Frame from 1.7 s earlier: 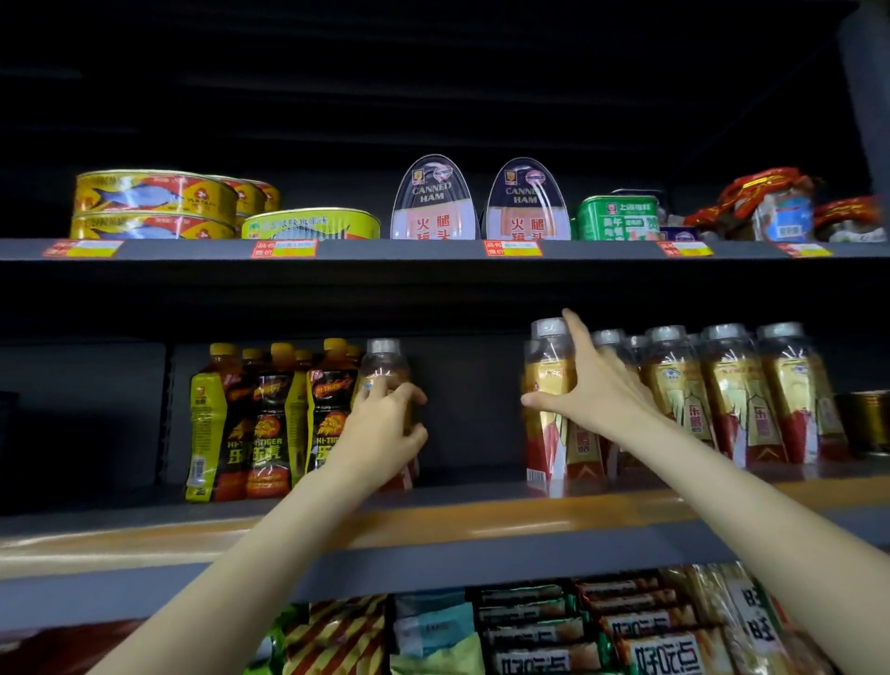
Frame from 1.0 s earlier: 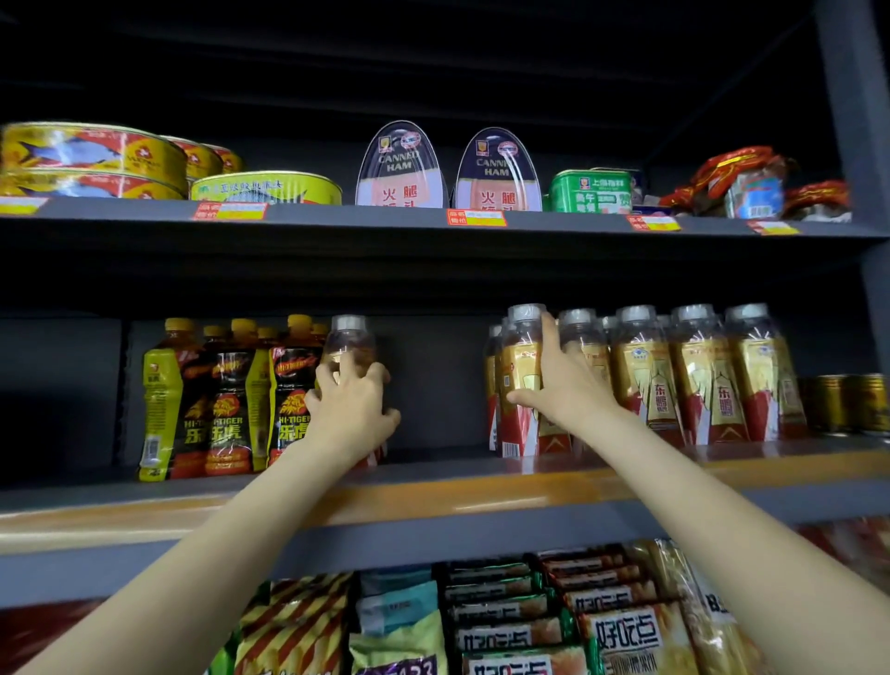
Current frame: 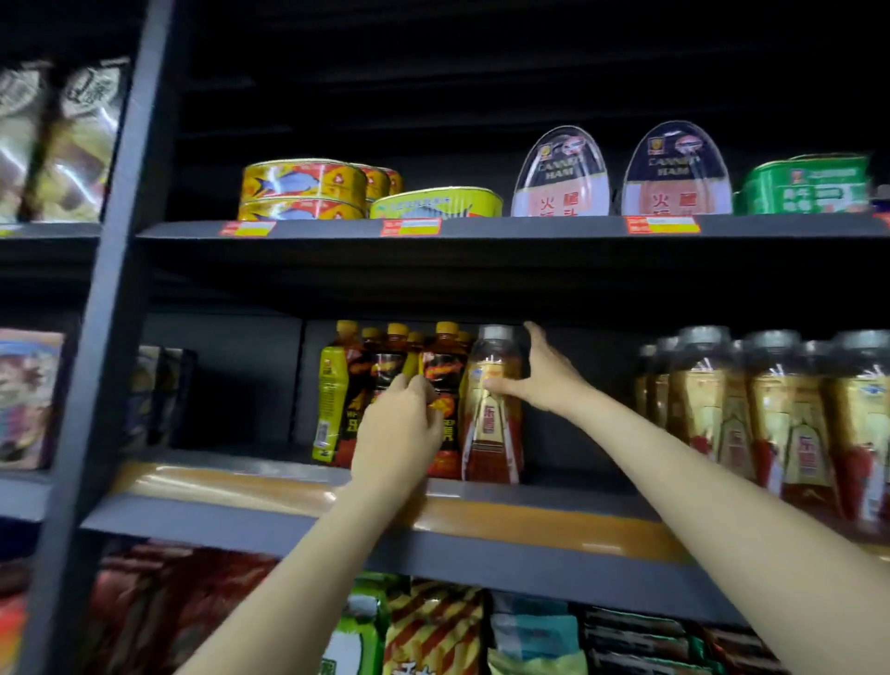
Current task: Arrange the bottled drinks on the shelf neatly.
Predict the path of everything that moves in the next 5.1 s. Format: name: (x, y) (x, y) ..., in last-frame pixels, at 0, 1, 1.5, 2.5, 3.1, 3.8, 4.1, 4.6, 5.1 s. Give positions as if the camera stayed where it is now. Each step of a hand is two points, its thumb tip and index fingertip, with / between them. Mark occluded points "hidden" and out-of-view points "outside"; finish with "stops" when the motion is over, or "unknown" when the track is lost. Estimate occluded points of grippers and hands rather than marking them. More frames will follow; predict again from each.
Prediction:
gold and red Dongpeng drink bottle: (492, 406) (617, 370) (596, 375) (659, 336) (648, 369) (701, 373) (670, 370) (734, 352) (796, 327)
left hand: (434, 405)/(431, 393) (604, 425)/(562, 373) (589, 404)/(523, 300) (597, 415)/(550, 337) (638, 425)/(615, 289) (622, 455)/(591, 383) (623, 440)/(577, 356) (587, 440)/(585, 388) (582, 436)/(584, 392)
right hand: (477, 381)/(522, 320) (636, 309)/(668, 316) (646, 343)/(630, 366) (675, 349)/(682, 313) (691, 351)/(658, 376) (686, 395)/(695, 320) (663, 365)/(664, 346) (652, 417)/(688, 315) (665, 396)/(712, 268)

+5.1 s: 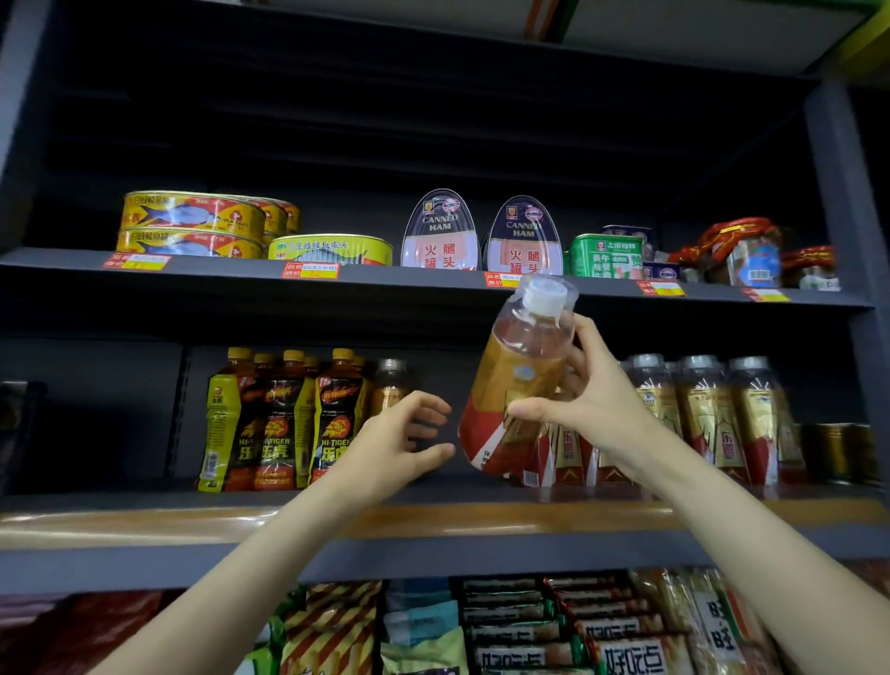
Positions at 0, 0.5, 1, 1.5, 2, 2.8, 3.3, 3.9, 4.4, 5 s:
gold and red Dongpeng drink bottle: (516, 379) (488, 396) (481, 422) (478, 423) (467, 429) stops
gold and red Dongpeng drink bottle: (389, 398) (389, 398) (389, 398) (389, 398) (351, 411) (450, 387) (360, 400) (388, 391) (474, 406) (497, 377)
left hand: (453, 444)/(454, 409) (408, 429)/(411, 407) (388, 418)/(387, 386) (362, 435)/(355, 371) (336, 427)/(360, 370) (428, 394)/(437, 404) (449, 412)/(416, 331) (447, 422)/(424, 386) (407, 416)/(410, 375) (410, 431)/(414, 399)
right hand: (505, 410)/(534, 318) (466, 387)/(508, 316) (481, 436)/(457, 339) (491, 421)/(461, 362) (367, 408)/(397, 347) (524, 360)/(554, 319) (511, 382)/(507, 387) (497, 378)/(551, 336) (491, 421)/(539, 328) (482, 407)/(541, 291)

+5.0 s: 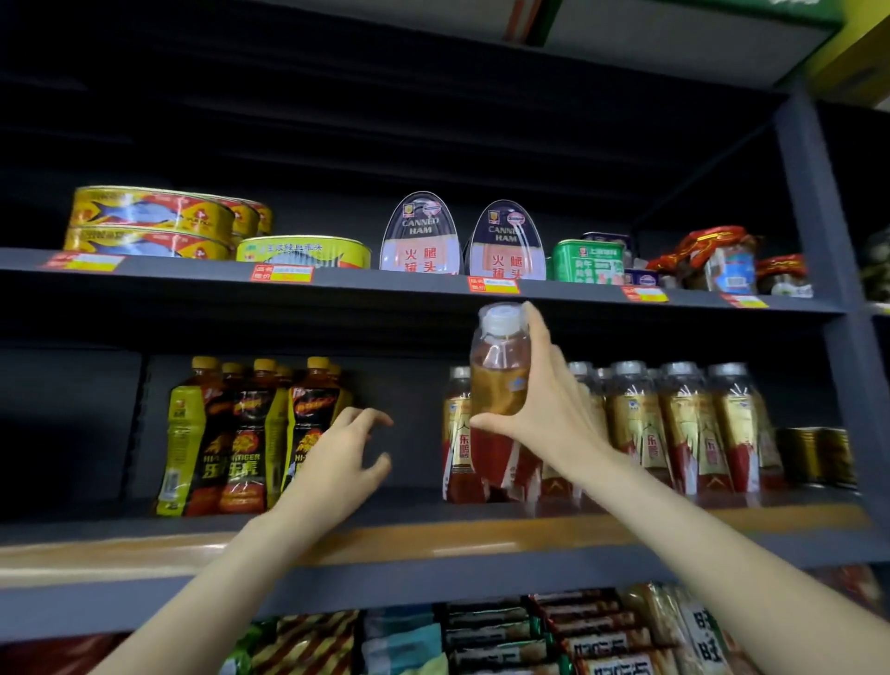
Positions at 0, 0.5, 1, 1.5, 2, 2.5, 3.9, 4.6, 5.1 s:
gold and red Dongpeng drink bottle: (502, 397) (475, 434) (487, 435) (471, 435) (450, 436) (461, 438) (487, 439) (474, 436) hidden
left hand: (391, 445)/(395, 411) (378, 450)/(380, 428) (372, 451)/(372, 440) (366, 441)/(370, 434) (298, 427)/(303, 416) (366, 426)/(368, 407) (465, 451)/(447, 382) (350, 425)/(373, 392) (199, 440)/(212, 399)
right hand: (466, 419)/(527, 297) (455, 433)/(479, 338) (479, 455)/(455, 382) (466, 448)/(443, 381) (446, 440)/(452, 366) (439, 426)/(451, 354) (454, 425)/(465, 345) (421, 438)/(442, 372) (280, 422)/(345, 383)

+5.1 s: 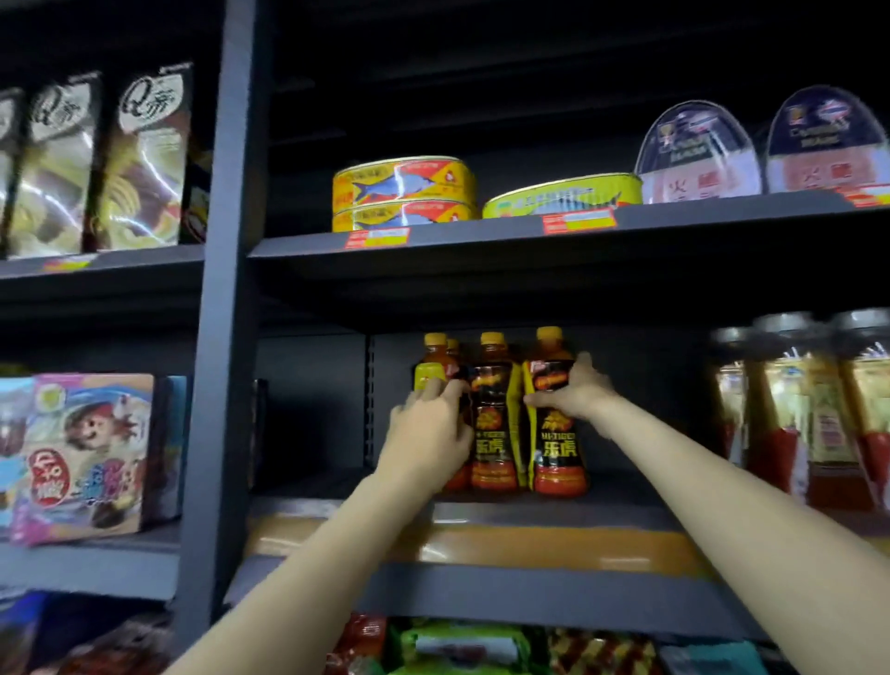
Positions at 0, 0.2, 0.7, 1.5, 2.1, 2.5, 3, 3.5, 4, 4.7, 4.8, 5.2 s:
yellow and black Hi-Tiger bottle: (555, 413) (567, 413) (629, 388) (638, 371) (633, 394) (654, 380) (700, 401) (637, 413) (624, 412) (633, 420) stops
yellow and black Hi-Tiger bottle: (555, 383) (555, 383) (555, 383) (555, 383) (555, 383) (555, 383) (555, 383) (555, 383) (555, 383) (554, 410) (556, 410) (582, 412)
left hand: (463, 417)/(463, 375) (468, 418)/(464, 377) (577, 463)/(554, 379) (580, 379)/(532, 342) (589, 464)/(591, 336) (567, 413)/(534, 362) (562, 451)/(550, 403) (471, 414)/(473, 400) (492, 399)/(493, 381) (471, 397)/(474, 360) (467, 402)/(470, 367) (466, 406)/(469, 373)
right hand: (521, 398)/(573, 353) (535, 401)/(573, 361) (643, 348)/(688, 327) (673, 327)/(668, 332) (687, 342)/(654, 354) (685, 354)/(694, 324) (663, 437)/(737, 329) (599, 395)/(640, 335) (602, 435)/(629, 341) (536, 392)/(543, 326) (531, 406)/(534, 344) (563, 415)/(546, 350)

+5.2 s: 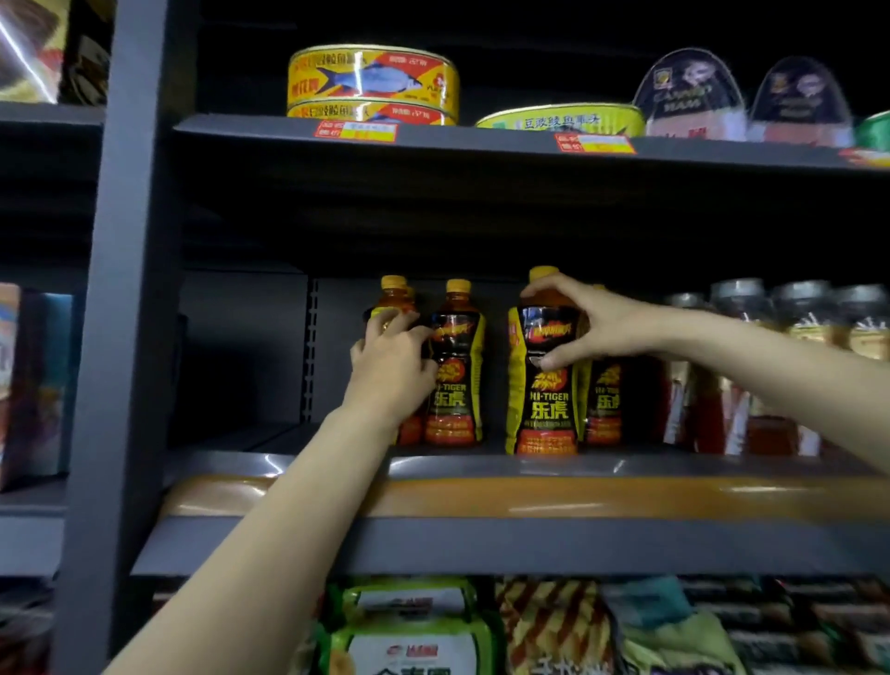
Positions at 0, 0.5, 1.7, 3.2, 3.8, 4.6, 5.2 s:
yellow and black Hi-Tiger bottle: (545, 365) hidden hidden (700, 350) (670, 361) (626, 364) (620, 370)
left hand: (428, 353)/(431, 319) (557, 309)/(537, 304) (598, 360)/(560, 312) (521, 364)/(531, 340) (444, 347)/(453, 342) (421, 343)/(429, 328) (361, 359)/(364, 337)
right hand: (534, 363)/(517, 297) (663, 295)/(735, 235) (682, 282)/(774, 202) (606, 352)/(679, 259) (606, 390)/(647, 289) (600, 389)/(616, 288) (427, 356)/(471, 278)

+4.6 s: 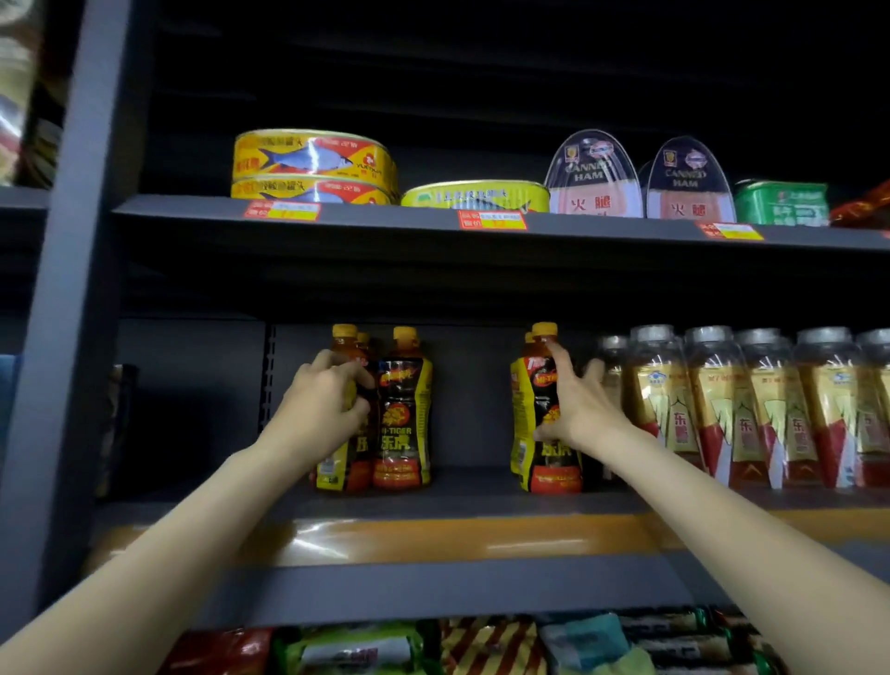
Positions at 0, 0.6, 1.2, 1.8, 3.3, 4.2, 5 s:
yellow and black Hi-Tiger bottle: (403, 409) (383, 409) (460, 388) (470, 360) (566, 389) (487, 415) (486, 431)
yellow and black Hi-Tiger bottle: hidden hidden (391, 424) (391, 424) (391, 424) (391, 424) (385, 405)
left hand: (363, 394)/(372, 379) (305, 410)/(311, 388) (401, 369)/(406, 358) (482, 391)/(427, 274) (428, 428)/(434, 396) (369, 401)/(358, 349) (359, 428)/(352, 356)
right hand: (536, 433)/(548, 337) (377, 403)/(421, 327) (489, 348)/(534, 319) (547, 360)/(528, 373) (515, 431)/(587, 304) (468, 425)/(472, 330) (381, 408)/(393, 338)

